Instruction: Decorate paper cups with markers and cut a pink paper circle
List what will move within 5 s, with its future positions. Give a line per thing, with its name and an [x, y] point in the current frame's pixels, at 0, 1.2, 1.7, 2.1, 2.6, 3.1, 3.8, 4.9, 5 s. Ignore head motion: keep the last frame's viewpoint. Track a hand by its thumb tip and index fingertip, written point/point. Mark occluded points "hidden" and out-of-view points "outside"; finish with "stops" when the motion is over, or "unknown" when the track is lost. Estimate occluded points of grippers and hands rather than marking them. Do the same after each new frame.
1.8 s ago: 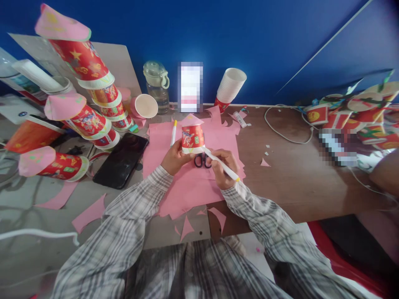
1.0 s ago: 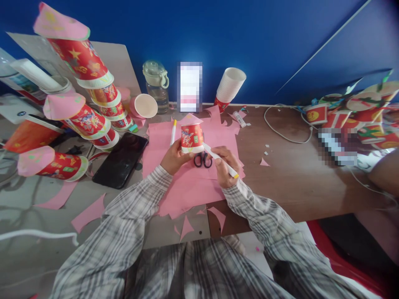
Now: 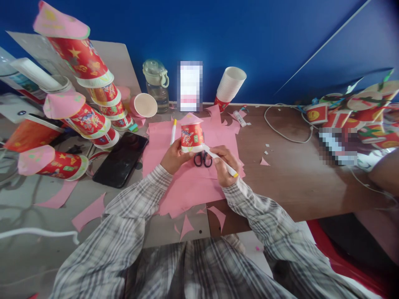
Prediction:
red paper cup with pink cone roof: [192, 135] [192, 134] [192, 135] [192, 135] [194, 135] [178, 127] [154, 123] stops
white marker with yellow end: [221, 162] [221, 162] [221, 162] [221, 162] [223, 165] [224, 149] [206, 141] [189, 144] [189, 144]
left hand: [196, 153]/[192, 139] [195, 153]/[192, 139] [196, 153]/[191, 139] [195, 153]/[192, 139] [197, 153]/[191, 139] [185, 143]/[178, 133] [169, 132]/[153, 127] [171, 133]/[158, 127] [170, 133]/[158, 127]
right hand: [213, 158]/[208, 152] [213, 157]/[208, 152] [214, 157]/[208, 152] [213, 158]/[208, 152] [208, 162]/[207, 158] [213, 148]/[212, 136] [206, 146]/[200, 130] [180, 149]/[183, 139] [180, 149]/[183, 138]

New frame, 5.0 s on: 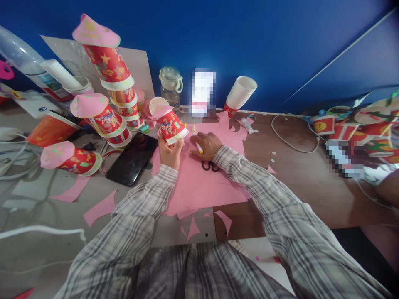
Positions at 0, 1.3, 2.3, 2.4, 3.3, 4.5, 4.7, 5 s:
red paper cup with pink cone roof: [170, 125] [167, 125] [179, 127] [181, 128] [187, 126] [214, 143] stops
white marker with yellow end: [198, 147] hidden [195, 139] stops
white marker with green end: hidden hidden [229, 144] [227, 147] [225, 158] [239, 147] [268, 152] [263, 153]
yellow marker cap: [185, 125] hidden [207, 136] [206, 140] hidden hidden hidden hidden
left hand: [184, 135]/[170, 129] [180, 138]/[163, 127] [191, 140]/[178, 133] [191, 141]/[182, 135] [191, 145]/[185, 132] [212, 159]/[215, 155] [213, 159]/[214, 158] [215, 160]/[216, 160]

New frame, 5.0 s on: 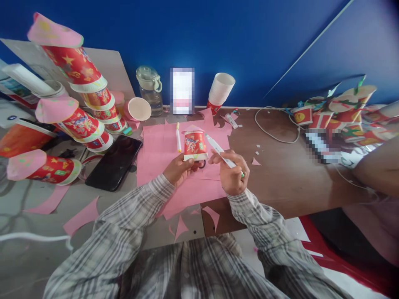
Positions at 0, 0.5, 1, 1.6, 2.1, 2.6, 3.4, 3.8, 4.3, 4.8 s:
white marker with green end: [235, 146] [228, 149] [225, 150] [226, 153] [227, 152] [225, 153] [226, 153] [227, 152] stops

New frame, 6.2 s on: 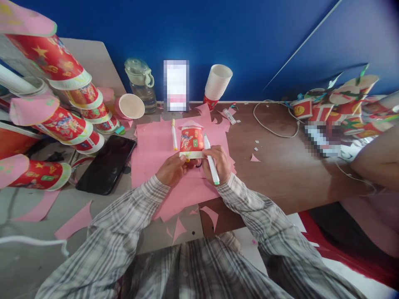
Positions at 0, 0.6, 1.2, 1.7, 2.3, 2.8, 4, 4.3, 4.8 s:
white marker with green end: [211, 161] [219, 161] [224, 151] [230, 147] [227, 148] [225, 148] [229, 147] [233, 145] [211, 160]
right hand: [200, 160]/[198, 154] [203, 161]/[204, 155] [216, 149]/[209, 153] [222, 144]/[214, 148] [220, 145]/[212, 150] [219, 144]/[211, 150] [223, 141]/[216, 149] [229, 139]/[219, 144] [200, 163]/[198, 153]

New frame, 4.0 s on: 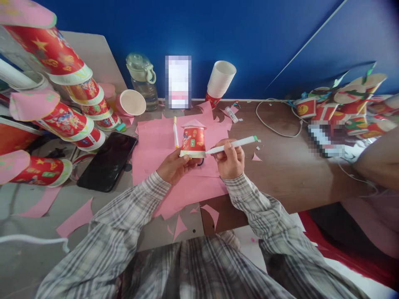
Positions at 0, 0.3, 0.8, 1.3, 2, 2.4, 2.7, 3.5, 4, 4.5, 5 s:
white marker with green end: [232, 145] [236, 144] [213, 159] [207, 164] [226, 162] [225, 160] [225, 158] [228, 157] stops
right hand: [226, 139]/[218, 148] [232, 137]/[221, 142] [202, 162]/[200, 151] [198, 162]/[193, 161] [222, 160]/[206, 155] [220, 154]/[207, 157] [220, 151]/[210, 156] [216, 153]/[212, 152] stops

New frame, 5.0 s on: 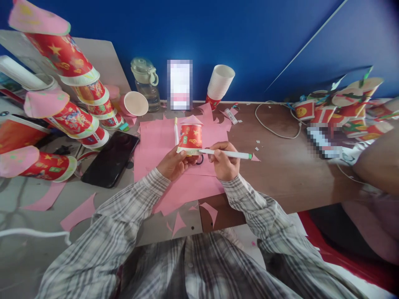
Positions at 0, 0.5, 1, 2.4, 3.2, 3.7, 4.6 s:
right hand: [213, 149]/[210, 151] [213, 149]/[210, 152] [219, 146]/[213, 150] [215, 157]/[201, 150] [212, 158]/[198, 156] [209, 155]/[199, 155] [212, 154]/[201, 153]

